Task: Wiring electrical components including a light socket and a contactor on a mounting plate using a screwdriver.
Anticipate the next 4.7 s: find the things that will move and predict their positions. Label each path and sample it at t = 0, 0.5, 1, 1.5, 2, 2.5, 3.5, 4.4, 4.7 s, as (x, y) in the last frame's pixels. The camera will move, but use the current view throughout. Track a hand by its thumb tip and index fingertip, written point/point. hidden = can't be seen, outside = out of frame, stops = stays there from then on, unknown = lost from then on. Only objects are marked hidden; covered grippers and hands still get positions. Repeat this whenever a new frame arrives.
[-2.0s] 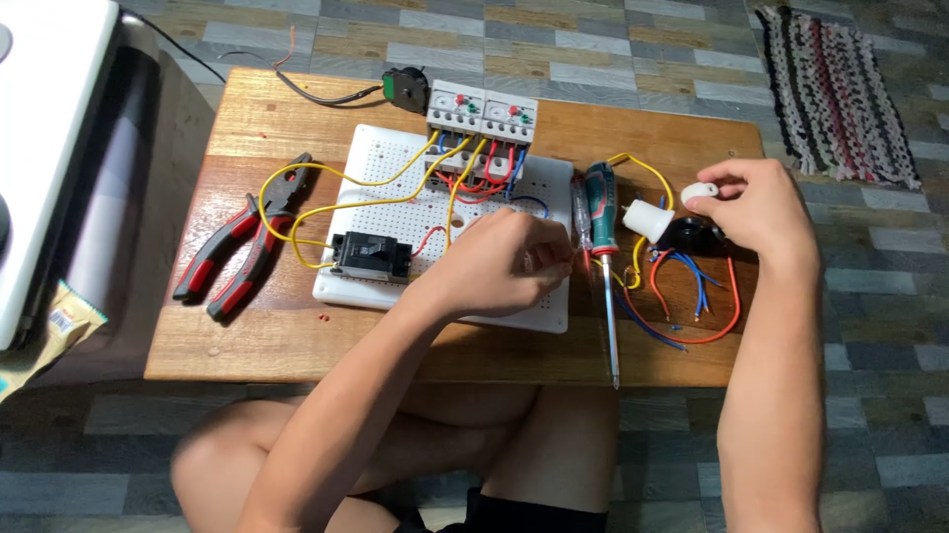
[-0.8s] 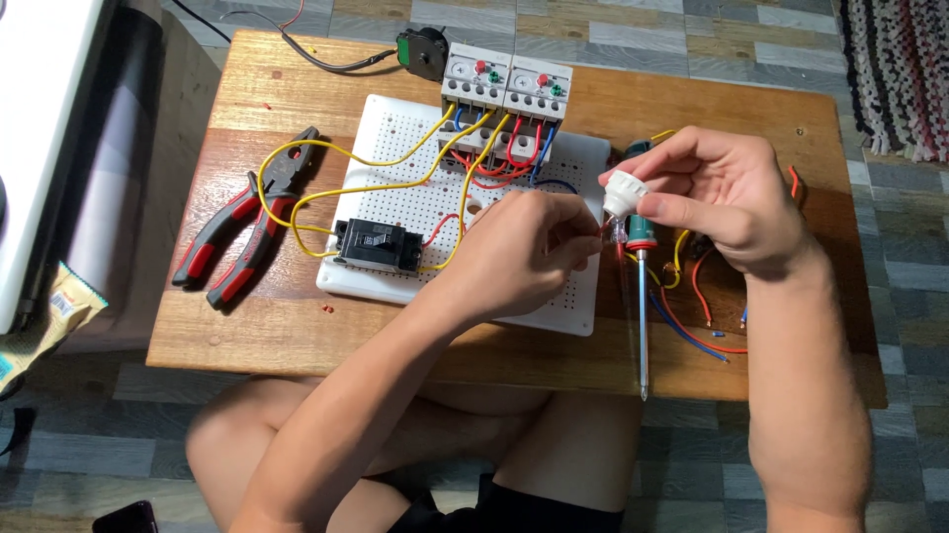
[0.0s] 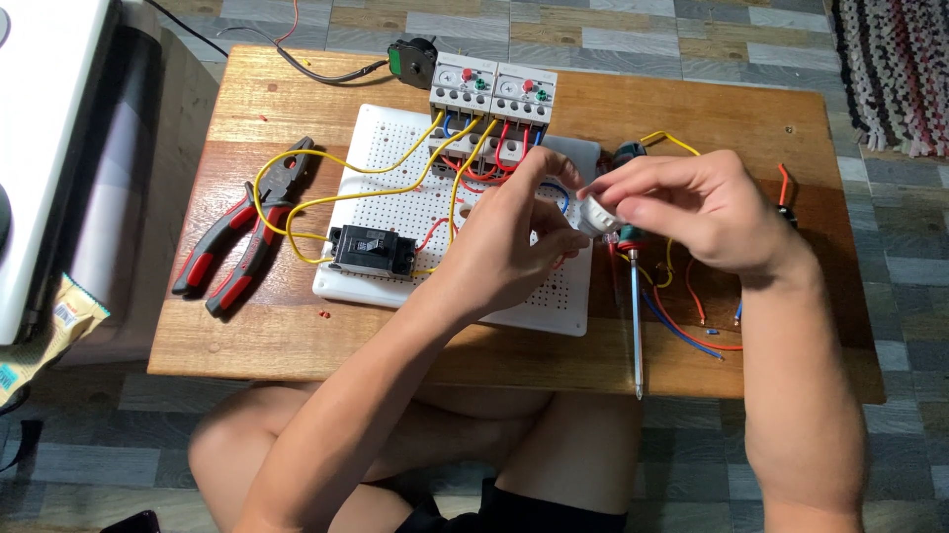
short red wire: (584, 232) (583, 232) (593, 226) (588, 215) stops
left hand: (579, 246)/(570, 194) (586, 254)/(584, 207) (582, 240)/(586, 224) (584, 229)/(579, 248) (583, 233)/(584, 244) (574, 226)/(585, 233) (575, 226)/(586, 232) (577, 224)/(584, 233) (581, 226)/(580, 240)
right hand: (621, 209)/(601, 203) (602, 225)/(592, 216) (616, 210)/(609, 217) (608, 209)/(604, 202) (606, 205)/(605, 187) (596, 194)/(587, 188) (599, 196)/(591, 181) (601, 197)/(590, 188) (632, 204)/(598, 212)

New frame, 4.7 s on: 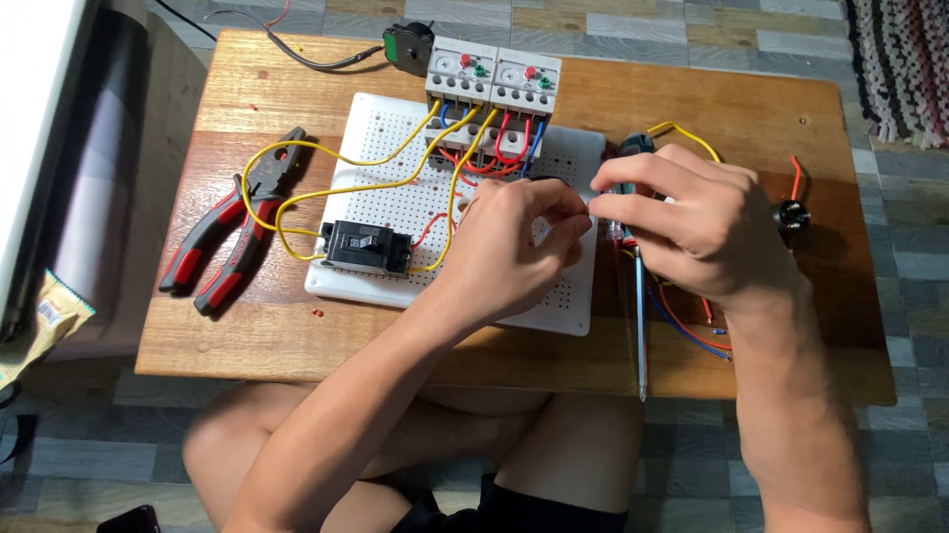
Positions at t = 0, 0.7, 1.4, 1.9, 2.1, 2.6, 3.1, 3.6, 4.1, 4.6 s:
left hand: (582, 224)/(581, 238) (590, 233)/(580, 239) (594, 238)/(583, 243) (583, 228)/(582, 243) stops
right hand: (637, 200)/(601, 209) (604, 214)/(603, 200) (605, 217)/(613, 225) (609, 204)/(597, 216) (617, 192)/(601, 211) (602, 222)/(606, 206) (610, 195)/(602, 210) (602, 203)/(603, 203) (606, 202)/(609, 215) (603, 208)/(602, 209)

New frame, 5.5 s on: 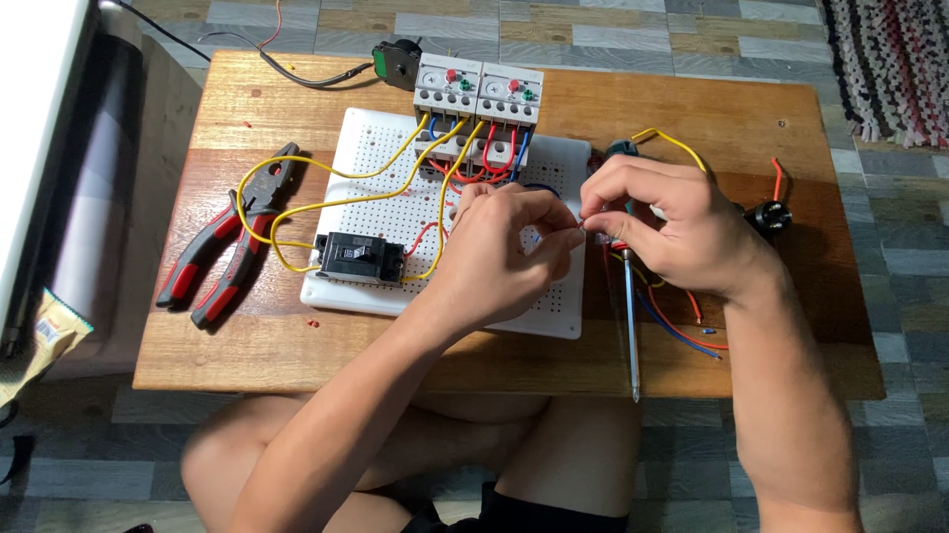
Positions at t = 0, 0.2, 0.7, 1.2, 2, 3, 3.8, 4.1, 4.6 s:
white cylindrical light socket: (673, 211) (673, 211) (673, 211) (673, 211) (673, 211) (673, 211) (632, 212) stops
left hand: (576, 240)/(569, 252) (573, 243)/(579, 246) (569, 235)/(574, 239) (571, 237)/(575, 238) (567, 234)/(573, 239) (565, 240)/(567, 253) (569, 245)/(574, 240) (568, 237)/(573, 237) (571, 236)/(581, 236)
right hand: (582, 216)/(593, 219) (580, 208)/(587, 229) (596, 198)/(590, 207) (584, 207)/(586, 228) (588, 204)/(582, 219) (732, 172)/(735, 145) (626, 232)/(603, 190) (633, 231)/(604, 190) (619, 233)/(595, 190)

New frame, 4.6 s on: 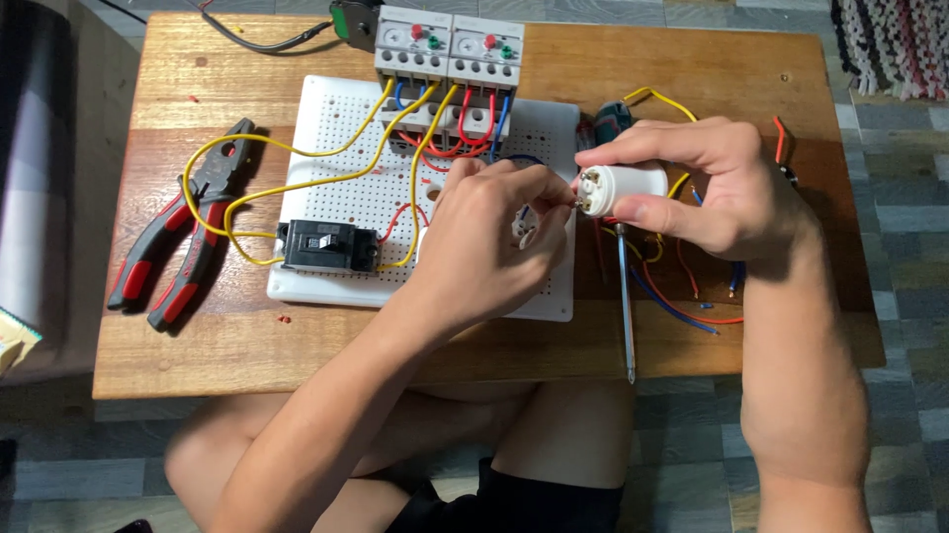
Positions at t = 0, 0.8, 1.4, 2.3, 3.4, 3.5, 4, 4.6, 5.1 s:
white cylindrical light socket: (621, 190) (624, 192) (637, 169) (642, 206) (625, 208) (622, 208) (631, 203) (597, 195) (609, 190)
short red wire: (574, 203) (577, 204) (573, 198) (564, 202) (563, 199) (562, 200) (556, 197) (565, 199) (576, 212)
right hand: (614, 209)/(586, 162) (612, 211)/(591, 167) (638, 189)/(619, 142) (590, 190)/(589, 190) (577, 184)/(579, 186) (575, 179)/(581, 189) (569, 181)/(578, 193) (616, 98)/(580, 110) (656, 83)/(621, 100)

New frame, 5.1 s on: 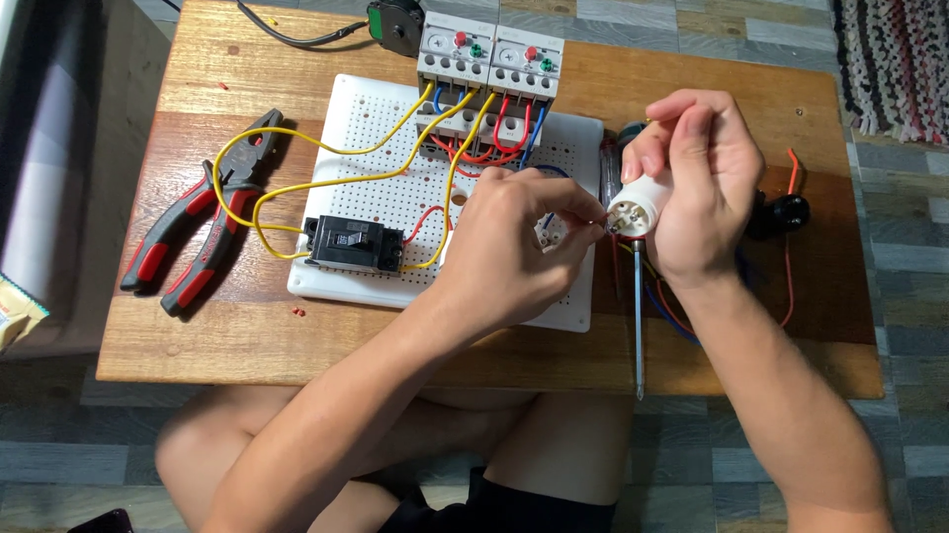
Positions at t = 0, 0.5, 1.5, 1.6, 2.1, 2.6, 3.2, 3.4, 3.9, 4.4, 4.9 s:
white cylindrical light socket: (639, 207) (651, 214) (677, 214) (673, 216) (657, 244) (673, 232) (650, 250) (669, 240) (666, 231) (663, 207) (658, 209)
short red wire: (603, 227) (609, 228) (593, 214) (592, 214) (590, 221) (584, 207) (585, 209) (586, 209) (588, 209) (611, 226) (613, 228)
left hand: (598, 231)/(602, 228) (598, 240)/(606, 238) (587, 224)/(594, 225) (586, 226)/(590, 226) (585, 227)/(588, 227) (581, 227)/(569, 220) (587, 233)/(566, 222) (587, 230)/(568, 223) (594, 229)/(581, 214) (611, 238)/(605, 236) (612, 237)/(604, 239)
right hand: (694, 107)/(656, 122) (724, 137)/(686, 139) (624, 190)/(611, 198) (627, 189)/(613, 199) (598, 211)/(607, 210) (611, 187)/(610, 186) (603, 197)/(600, 208) (624, 183)/(619, 194) (653, 161)/(639, 166) (742, 125)/(683, 143) (720, 142)/(694, 119)

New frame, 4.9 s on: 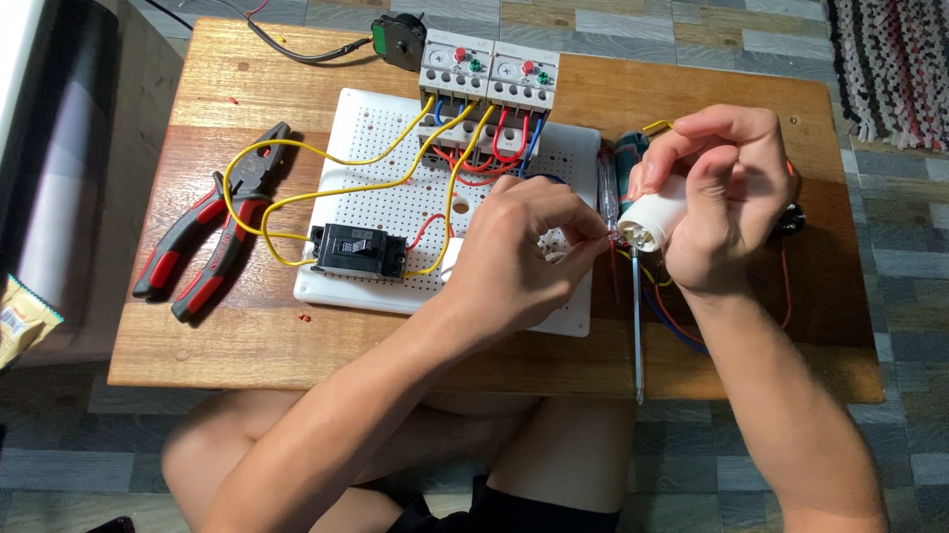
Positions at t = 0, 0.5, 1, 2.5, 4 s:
white cylindrical light socket: (654, 218) (649, 220) (649, 220) (628, 232) (598, 207)
green-handled screwdriver: (635, 258) (635, 258) (635, 258) (635, 258) (720, 195)
left hand: (610, 245)/(602, 247) (606, 241)/(601, 244) (607, 244)/(603, 245) (610, 256)/(615, 226) (583, 232)/(567, 229)
right hand: (711, 153)/(687, 131) (710, 159)/(681, 134) (714, 157)/(678, 132) (654, 112)/(593, 144) (736, 120)/(757, 40)

